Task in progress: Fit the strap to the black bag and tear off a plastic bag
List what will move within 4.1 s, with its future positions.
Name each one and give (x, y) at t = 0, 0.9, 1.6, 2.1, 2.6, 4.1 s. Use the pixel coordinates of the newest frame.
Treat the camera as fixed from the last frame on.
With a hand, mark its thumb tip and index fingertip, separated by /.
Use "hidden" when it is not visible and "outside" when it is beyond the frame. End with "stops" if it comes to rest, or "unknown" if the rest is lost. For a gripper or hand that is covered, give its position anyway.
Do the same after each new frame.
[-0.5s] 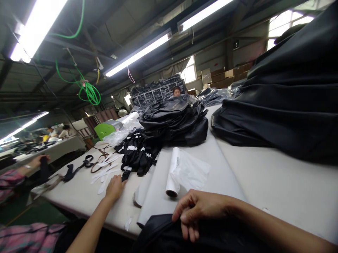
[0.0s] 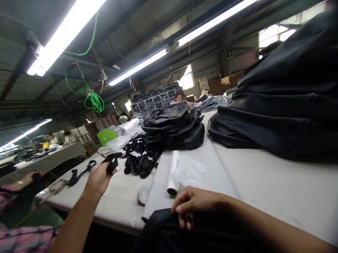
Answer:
black bag: (203, 235) outside outside outside outside outside
black strap with white wrapping: (111, 163) (156, 235) outside outside outside outside
left hand: (114, 162)/(112, 160) (132, 234)/(132, 217) (118, 212)/(126, 210) unknown
right hand: (176, 214)/(172, 217) (143, 209)/(134, 185) (124, 202)/(129, 208) outside outside outside

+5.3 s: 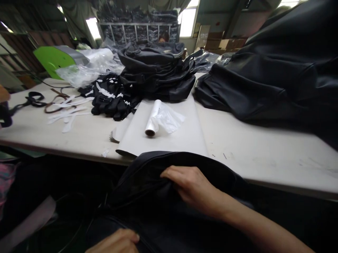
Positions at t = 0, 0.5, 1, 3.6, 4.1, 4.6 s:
black bag: (177, 209) (175, 216) (180, 221) (180, 179) (211, 177) (230, 163)
right hand: (177, 185)/(159, 183) (159, 186)/(158, 186) (157, 190)/(156, 189) (166, 199)/(172, 201) (189, 135)/(185, 141) (184, 118)/(180, 119)

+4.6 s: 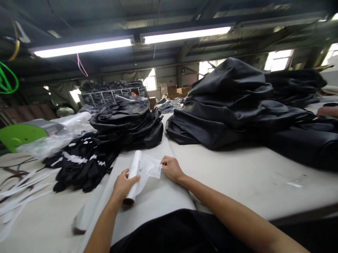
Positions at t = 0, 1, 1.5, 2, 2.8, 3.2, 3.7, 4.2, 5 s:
roll of white plastic bags: (133, 178) (131, 185) (136, 185) (142, 189) (142, 189) (142, 189) (142, 189) (142, 189) (145, 185)
thin white plastic bag: (152, 167) (159, 181) (154, 166) (159, 164) (156, 169) (157, 176) (147, 170) (131, 182) (169, 188)
left hand: (138, 176)/(129, 170) (133, 173)/(141, 172) (140, 176)/(133, 165) (161, 169)/(156, 166) (152, 161)/(158, 164) (161, 170)/(158, 172) (133, 164)/(132, 168) (87, 183)/(81, 171) (151, 190)/(149, 183)

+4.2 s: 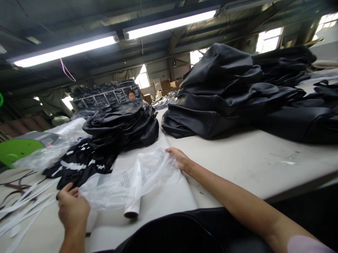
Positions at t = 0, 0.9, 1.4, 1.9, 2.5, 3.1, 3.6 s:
roll of white plastic bags: (135, 190) (140, 184) (133, 186) (129, 185) (126, 188) (124, 191) (121, 192)
thin white plastic bag: (129, 183) (167, 183) (165, 180) (166, 180) (168, 179) (161, 169) (186, 139)
left hand: (85, 190)/(77, 179) (148, 188)/(147, 181) (139, 184)/(141, 180) (136, 184)/(133, 176) (135, 179)/(134, 177) (137, 181)/(135, 177) (133, 182)/(132, 179)
right hand: (164, 149)/(167, 152) (151, 175)/(156, 173) (151, 170)/(154, 171) unknown

